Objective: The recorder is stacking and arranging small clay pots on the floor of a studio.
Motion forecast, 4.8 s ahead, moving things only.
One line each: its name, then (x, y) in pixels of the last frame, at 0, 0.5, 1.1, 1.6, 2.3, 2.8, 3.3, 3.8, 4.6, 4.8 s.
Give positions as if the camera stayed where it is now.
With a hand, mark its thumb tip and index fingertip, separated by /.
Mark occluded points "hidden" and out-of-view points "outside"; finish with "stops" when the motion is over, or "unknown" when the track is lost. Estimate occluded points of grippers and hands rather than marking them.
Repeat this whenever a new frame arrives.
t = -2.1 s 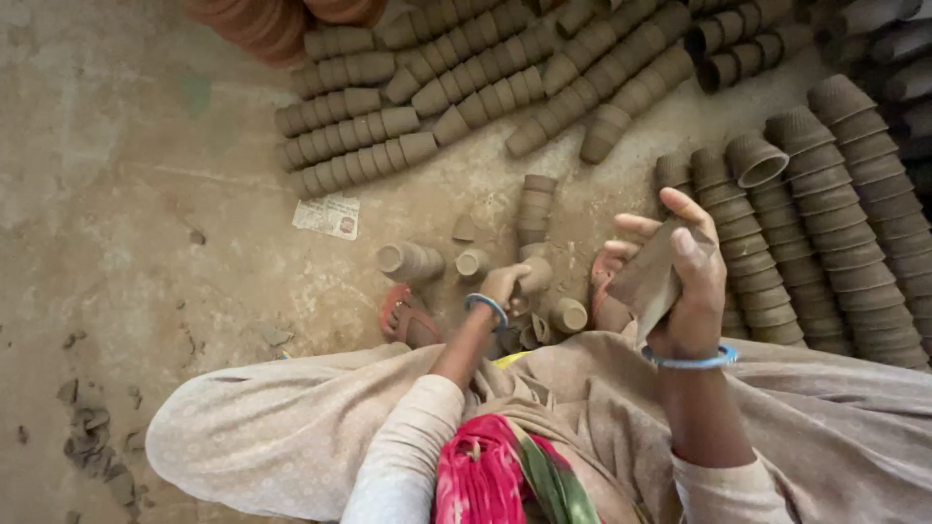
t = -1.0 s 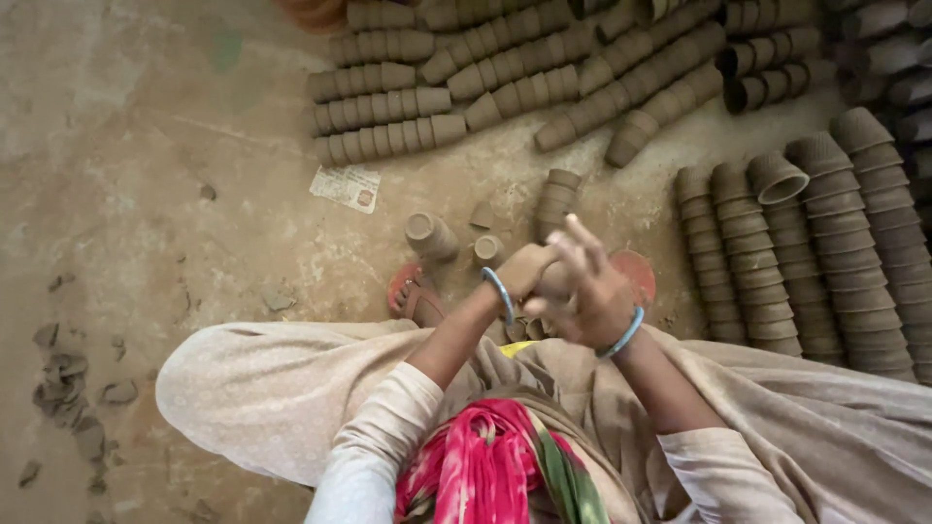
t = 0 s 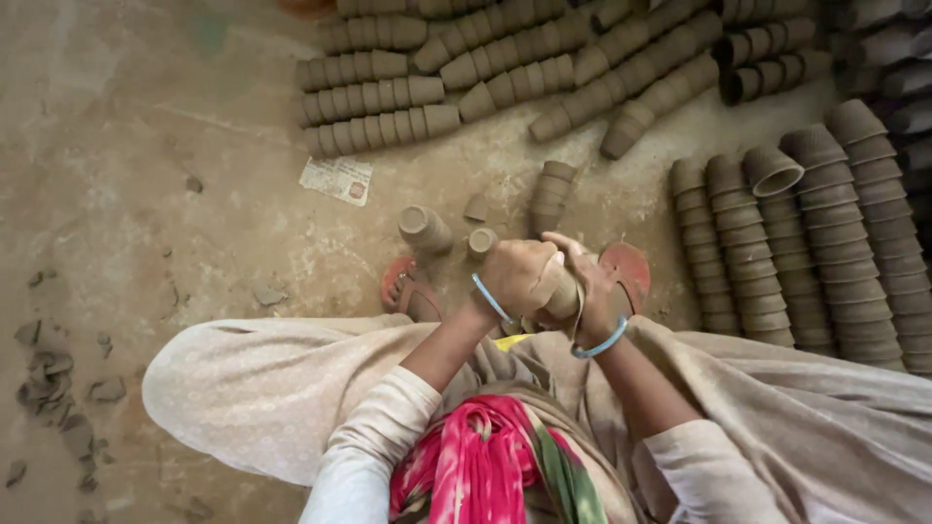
flat brown sanding piece: (578, 303) (586, 298) (587, 271) (582, 273) (576, 276) (612, 279) (618, 282) (594, 267) hidden hidden
small clay pot: (559, 293) (567, 291) (563, 299) (550, 281) (516, 216) (500, 230) (485, 242) stops
small clay pot: (545, 220) (545, 220) (545, 220) (545, 220) (545, 220) (545, 220) (545, 220) (547, 266) (543, 287) (549, 289)
left hand: (559, 266)/(547, 265) (563, 257)/(555, 266) (554, 262)/(566, 256) (561, 271)/(563, 268) (520, 212)/(503, 200) (505, 242)/(495, 230) (548, 259)/(537, 257) (545, 252)/(555, 248) (552, 286)/(548, 268) (546, 257)/(539, 271)
right hand: (572, 249)/(547, 235) (580, 243)/(546, 238) (585, 214)/(573, 207) (535, 255)/(560, 207) (603, 218)/(601, 205) (647, 226)/(639, 208) (661, 233)/(643, 214) (583, 244)/(627, 189) (524, 311)/(539, 255) (565, 260)/(558, 240)

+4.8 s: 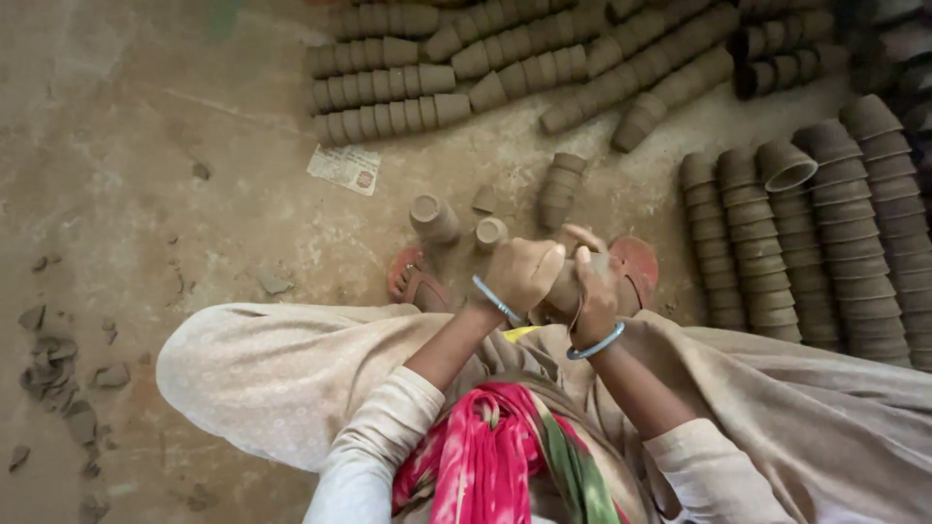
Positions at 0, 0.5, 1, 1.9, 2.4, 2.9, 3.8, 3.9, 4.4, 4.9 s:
small clay pot: (564, 284) (568, 289) (550, 282) (575, 239) (575, 236) (576, 240) (566, 235) (566, 234) (580, 255) (519, 207)
left hand: (560, 251)/(551, 265) (567, 269)/(565, 274) (583, 296)/(582, 275) (575, 247)/(579, 257) (566, 249)/(571, 255) (567, 250)/(572, 257) (558, 236)/(558, 243) (563, 245)/(561, 246) (570, 262)/(563, 263) (552, 211)/(511, 168)
right hand: (581, 255)/(572, 235) (579, 241)/(584, 213) (532, 288)/(547, 235) (608, 223)/(602, 218) (605, 225)/(599, 219) (608, 224)/(599, 223) (573, 242)/(587, 218) (589, 238)/(587, 216) (609, 207)/(593, 223) (591, 219)/(578, 228)

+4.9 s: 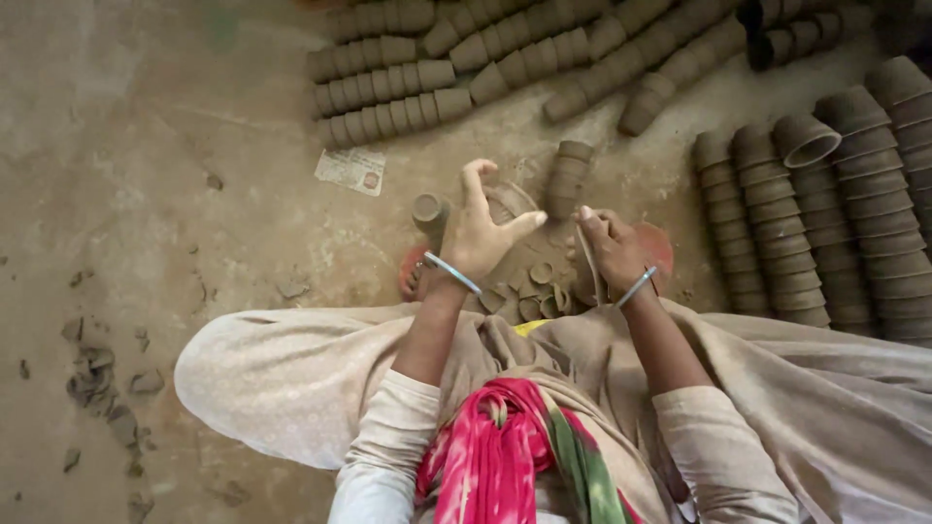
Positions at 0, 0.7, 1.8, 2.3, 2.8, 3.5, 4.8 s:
small clay pot: (507, 207) hidden (490, 228) stops
small clay pot: (564, 196) (564, 196) (560, 261) (569, 284) (562, 278) (567, 252) (555, 276)
left hand: (541, 210)/(497, 167) (499, 240)/(499, 214) (549, 249)/(564, 264) (562, 256)/(554, 268) (555, 251)/(551, 261) (559, 245)/(550, 255) (566, 270)/(575, 270)
right hand: (586, 212)/(575, 221) (596, 215)/(588, 215) (568, 255)/(609, 197) (582, 243)/(567, 225) (544, 281)/(563, 230) (548, 274)/(567, 221) (528, 265)/(559, 209)

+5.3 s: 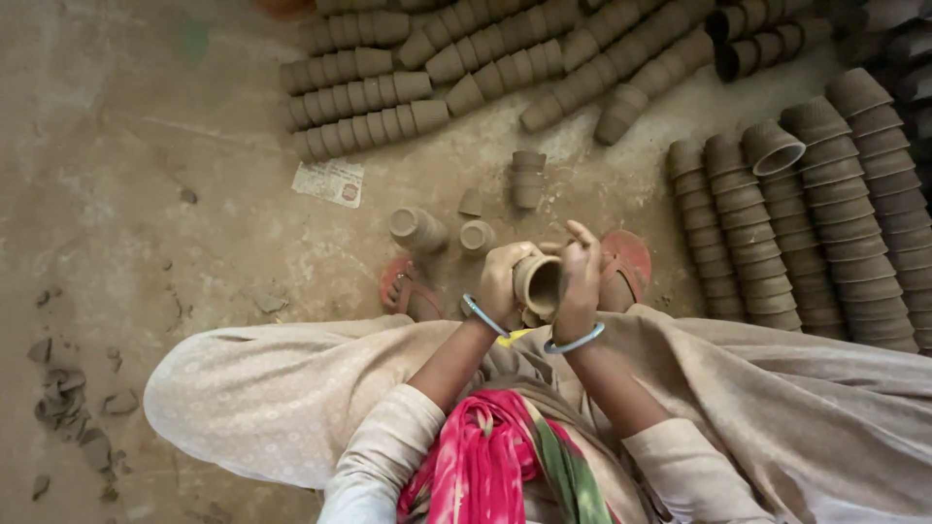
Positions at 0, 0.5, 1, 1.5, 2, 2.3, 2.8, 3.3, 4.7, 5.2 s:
flat brown sanding piece: hidden hidden (593, 275) (595, 277) (603, 279) (597, 274) (621, 263) (573, 282) (583, 279) hidden
small clay pot: (540, 284) (550, 295) (516, 221) (491, 226) (481, 229) stops
small clay pot: (526, 188) (526, 188) (526, 188) (526, 188) (526, 188) (531, 186) (552, 242) (557, 269) (567, 289) hidden
left hand: (522, 248)/(547, 267) (535, 258)/(554, 275) (513, 216)/(506, 201) (495, 233)/(490, 218) (554, 211)/(527, 167) (548, 212)/(541, 173) (530, 227)/(550, 226) (555, 259)/(563, 253) (566, 264)/(569, 271) (562, 278)/(565, 255)
right hand: (582, 245)/(567, 227) (560, 238)/(558, 237) (612, 220)/(607, 210) (599, 225)/(601, 211) (623, 225)/(617, 209) (617, 231)/(607, 217) (646, 210)/(642, 194) (534, 290)/(555, 234) (580, 223)/(566, 207) (531, 268)/(545, 216)

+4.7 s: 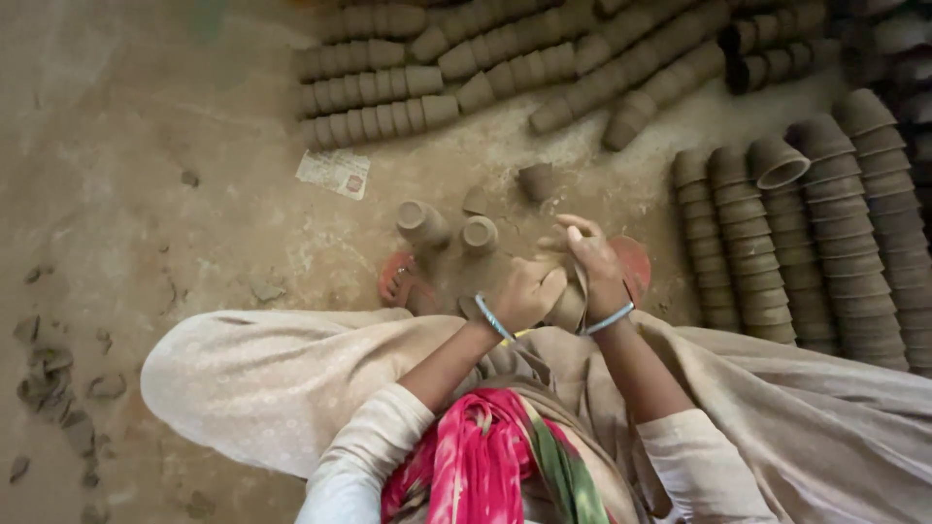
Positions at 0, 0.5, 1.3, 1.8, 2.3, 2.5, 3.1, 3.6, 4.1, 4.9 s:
flat brown sanding piece: (578, 288) hidden hidden hidden hidden hidden (583, 265) (586, 269) (623, 269) hidden
small clay pot: (562, 298) hidden hidden (544, 291) (545, 285) (539, 270) (516, 221) (499, 233) (484, 243) (484, 243)
small clay pot: (536, 182) (536, 182) (536, 182) (536, 182) (536, 182) (536, 182) (536, 182) (536, 182) (533, 190) (563, 265)
left hand: (562, 273)/(564, 280) (558, 287)/(561, 264) (555, 295)/(554, 284) (544, 310)/(560, 278) (543, 256)/(539, 268) (555, 294)/(549, 284) (518, 225)/(513, 203) (516, 222)/(509, 189) (543, 204)/(518, 168) (568, 237)/(580, 248)
right hand: (576, 232)/(562, 217) (527, 276)/(541, 226) (513, 321)/(526, 259) (526, 308)/(549, 248) (540, 281)/(561, 226) (521, 278)/(543, 227) (593, 205)/(582, 201) (592, 211)/(589, 199) (662, 218)/(653, 203) (548, 291)/(579, 226)

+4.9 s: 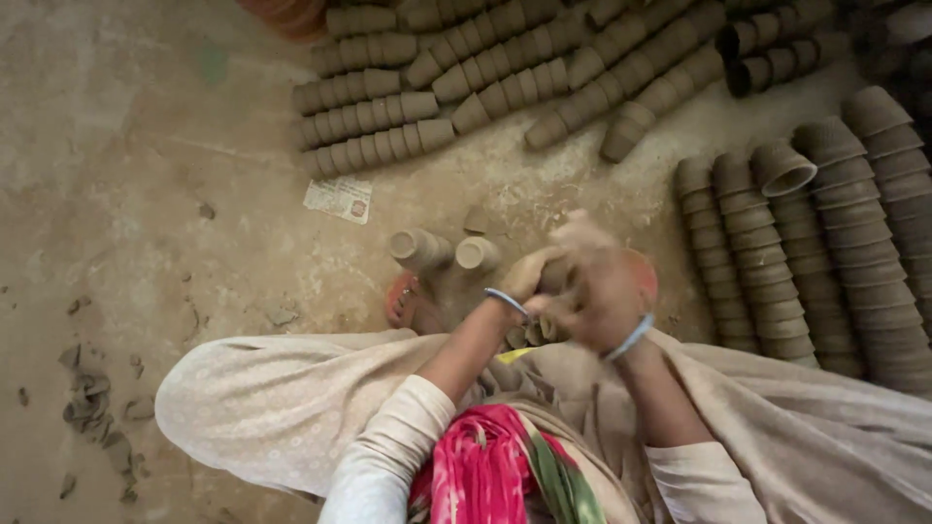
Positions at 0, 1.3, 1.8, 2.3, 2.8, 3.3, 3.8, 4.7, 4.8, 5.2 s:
flat brown sanding piece: hidden hidden (559, 281) (595, 311) (560, 298) (538, 289) hidden hidden hidden hidden
small clay pot: (556, 274) hidden (540, 315) (508, 269) (528, 306) (469, 243) (478, 245) (400, 230) (372, 228) (361, 238)
short stack of clay pots: hidden hidden hidden hidden hidden hidden hidden (397, 278) (376, 274) (371, 279)
left hand: (560, 246)/(574, 256) (525, 285)/(533, 287) (526, 278)/(538, 287) (484, 239)/(499, 251) (524, 279)/(525, 286) (488, 244)/(472, 219) (494, 269)/(495, 235) (424, 279)/(356, 215) (393, 269)/(327, 212) (376, 265)/(311, 214)
right hand: (532, 302)/(557, 237) (496, 332)/(517, 281) (579, 245)/(544, 242) (580, 286)/(590, 246) (527, 270)/(534, 227) (526, 239)/(532, 225) (500, 262)/(498, 245) (426, 277)/(392, 231) (412, 284)/(380, 240) (409, 288)/(374, 238)

